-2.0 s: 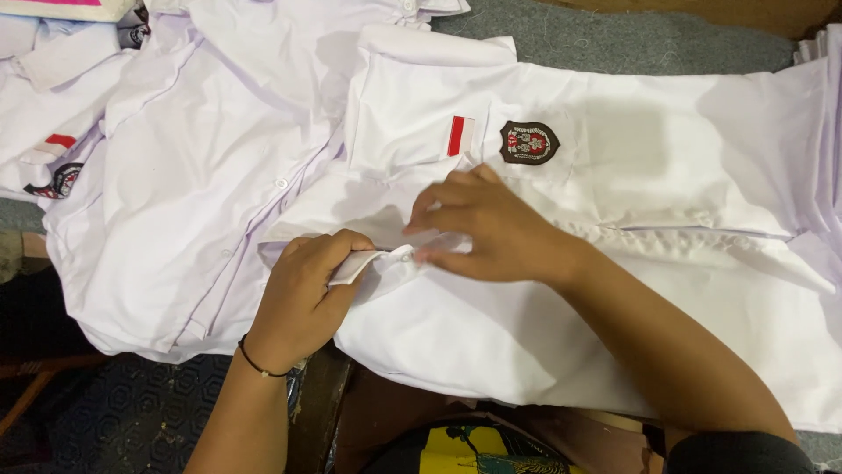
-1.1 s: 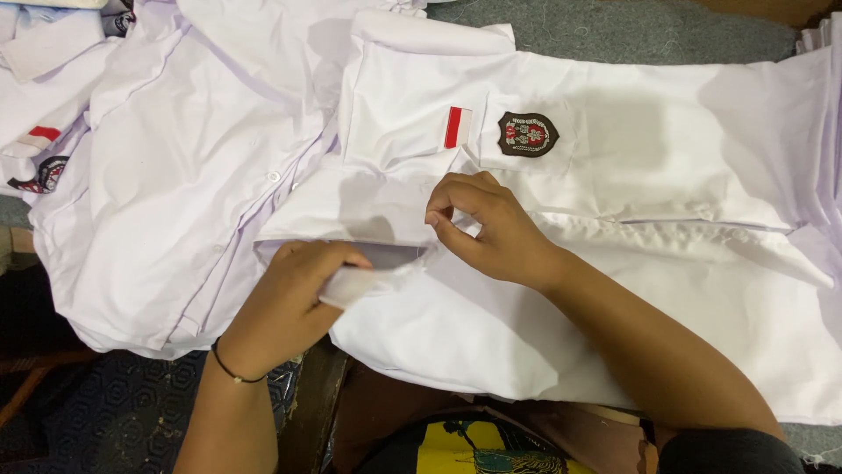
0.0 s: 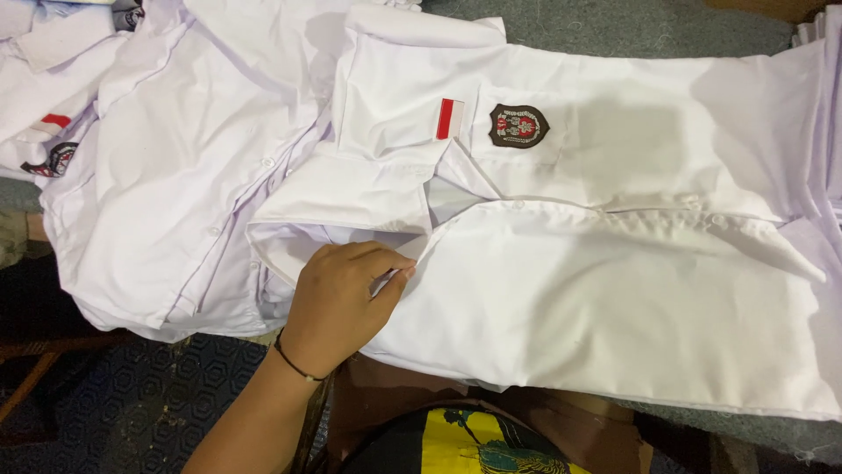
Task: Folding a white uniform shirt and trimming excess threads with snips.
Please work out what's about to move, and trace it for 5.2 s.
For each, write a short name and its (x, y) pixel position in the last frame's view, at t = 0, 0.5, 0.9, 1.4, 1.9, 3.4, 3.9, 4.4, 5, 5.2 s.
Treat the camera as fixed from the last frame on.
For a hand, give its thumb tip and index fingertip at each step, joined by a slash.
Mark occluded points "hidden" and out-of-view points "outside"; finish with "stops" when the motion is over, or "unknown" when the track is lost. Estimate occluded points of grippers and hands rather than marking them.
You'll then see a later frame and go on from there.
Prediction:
white uniform shirt with crest and flag patch: (555, 215) (544, 217) (530, 217) (521, 218) (523, 219) (530, 218) (529, 227) (514, 226) (517, 229) (520, 232)
black and pink thread snips: hidden hidden (448, 268) (422, 276) (425, 285) hidden hidden hidden hidden hidden
left hand: (404, 271)/(408, 270) (390, 273)/(394, 276) (384, 270)/(386, 275) (388, 270)/(388, 274) (393, 265)/(392, 271) (377, 295)/(386, 283) (316, 348)/(364, 286) (309, 305)/(357, 269) (351, 259)/(366, 235) (349, 213)/(347, 201)

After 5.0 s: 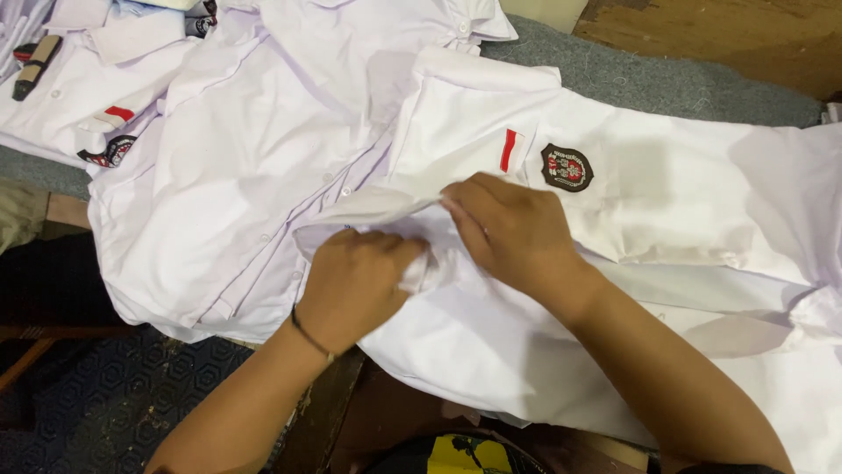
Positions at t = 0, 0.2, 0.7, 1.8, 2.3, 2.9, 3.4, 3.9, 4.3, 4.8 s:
left hand: (401, 276)/(417, 255) (401, 232)/(401, 220) (423, 247)/(404, 254) (418, 242)/(403, 236) (424, 244)/(410, 219) (430, 235)/(415, 220) (426, 238)/(412, 225) (421, 262)/(416, 237) (415, 271)/(441, 218) (411, 248)/(424, 233)
right hand: (450, 202)/(451, 202) (444, 225)/(442, 224) (449, 251)/(449, 237) (438, 236)/(440, 231) (457, 221)/(458, 219) (453, 228)/(452, 227) (446, 240)/(448, 228) (460, 235)/(454, 222) (452, 238)/(441, 237) (450, 233)/(446, 234)

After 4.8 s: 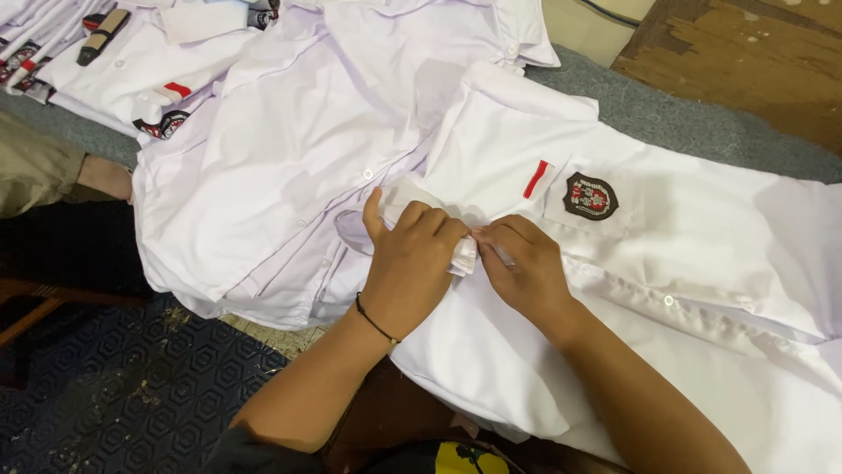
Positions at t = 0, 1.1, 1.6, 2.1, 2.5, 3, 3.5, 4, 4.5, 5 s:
left hand: (442, 249)/(457, 236) (451, 247)/(469, 231) (454, 246)/(470, 233) (452, 247)/(472, 229) (455, 246)/(477, 226) (461, 235)/(478, 230) (460, 231)/(473, 233) (447, 229)/(462, 234) (413, 217)/(429, 235) (423, 216)/(429, 228)
right hand: (481, 238)/(478, 239) (485, 232)/(479, 229) (485, 234)/(480, 235) (478, 233)/(476, 234) (489, 234)/(482, 236) (490, 234)/(483, 240) (481, 236)/(492, 220) (480, 239)/(489, 231) (482, 234)/(489, 241) (472, 244)/(476, 223)

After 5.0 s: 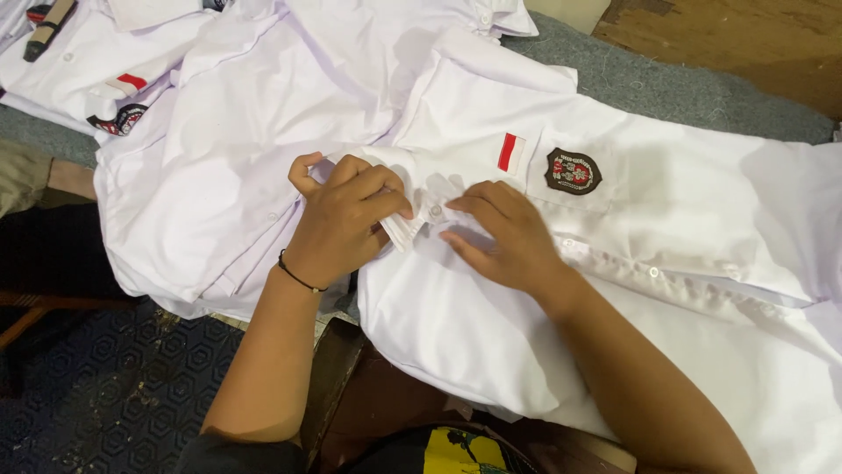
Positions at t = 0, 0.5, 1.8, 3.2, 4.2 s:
left hand: (394, 202)/(401, 214) (412, 209)/(423, 218) (367, 203)/(391, 208) (476, 235)/(478, 229) (473, 228)/(478, 235)
right hand: (447, 228)/(449, 205) (447, 218)/(446, 201) (502, 236)/(507, 228) (497, 224)/(492, 215) (491, 230)/(493, 225)

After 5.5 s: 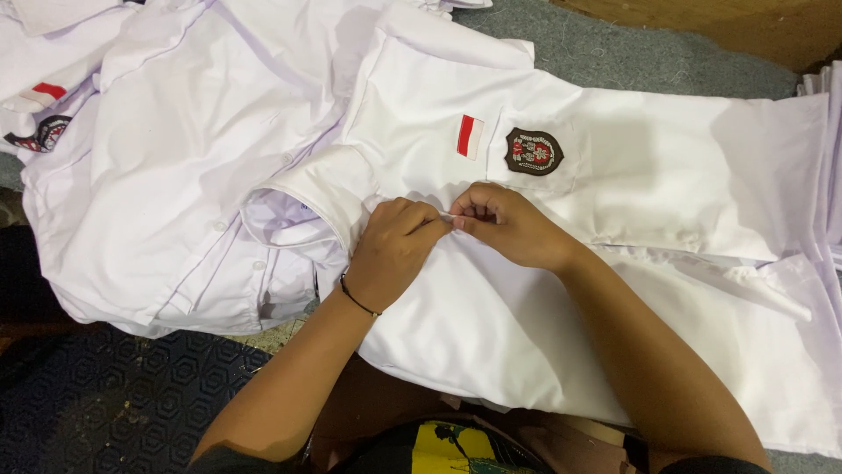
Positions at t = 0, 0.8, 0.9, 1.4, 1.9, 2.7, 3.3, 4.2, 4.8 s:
right hand: (458, 225)/(457, 224) (456, 237)/(458, 222) (455, 238)/(457, 223) (454, 237)/(455, 221) (463, 225)/(460, 219) (455, 229)/(451, 218) (460, 221)/(458, 214) (463, 219)/(467, 218) (463, 222)/(475, 218)

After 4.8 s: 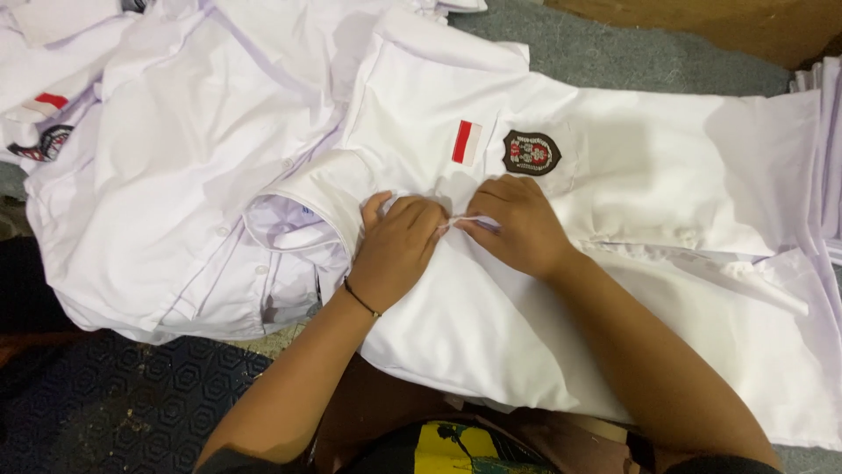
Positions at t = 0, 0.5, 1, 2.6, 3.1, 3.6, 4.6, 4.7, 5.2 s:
left hand: (444, 225)/(439, 229) (410, 228)/(414, 207) (444, 209)/(449, 205) (454, 223)/(452, 208) (448, 218)/(453, 205) stops
right hand: (463, 222)/(475, 218) (551, 239)/(557, 238) (531, 238)/(532, 234) (603, 233)/(603, 236) unknown

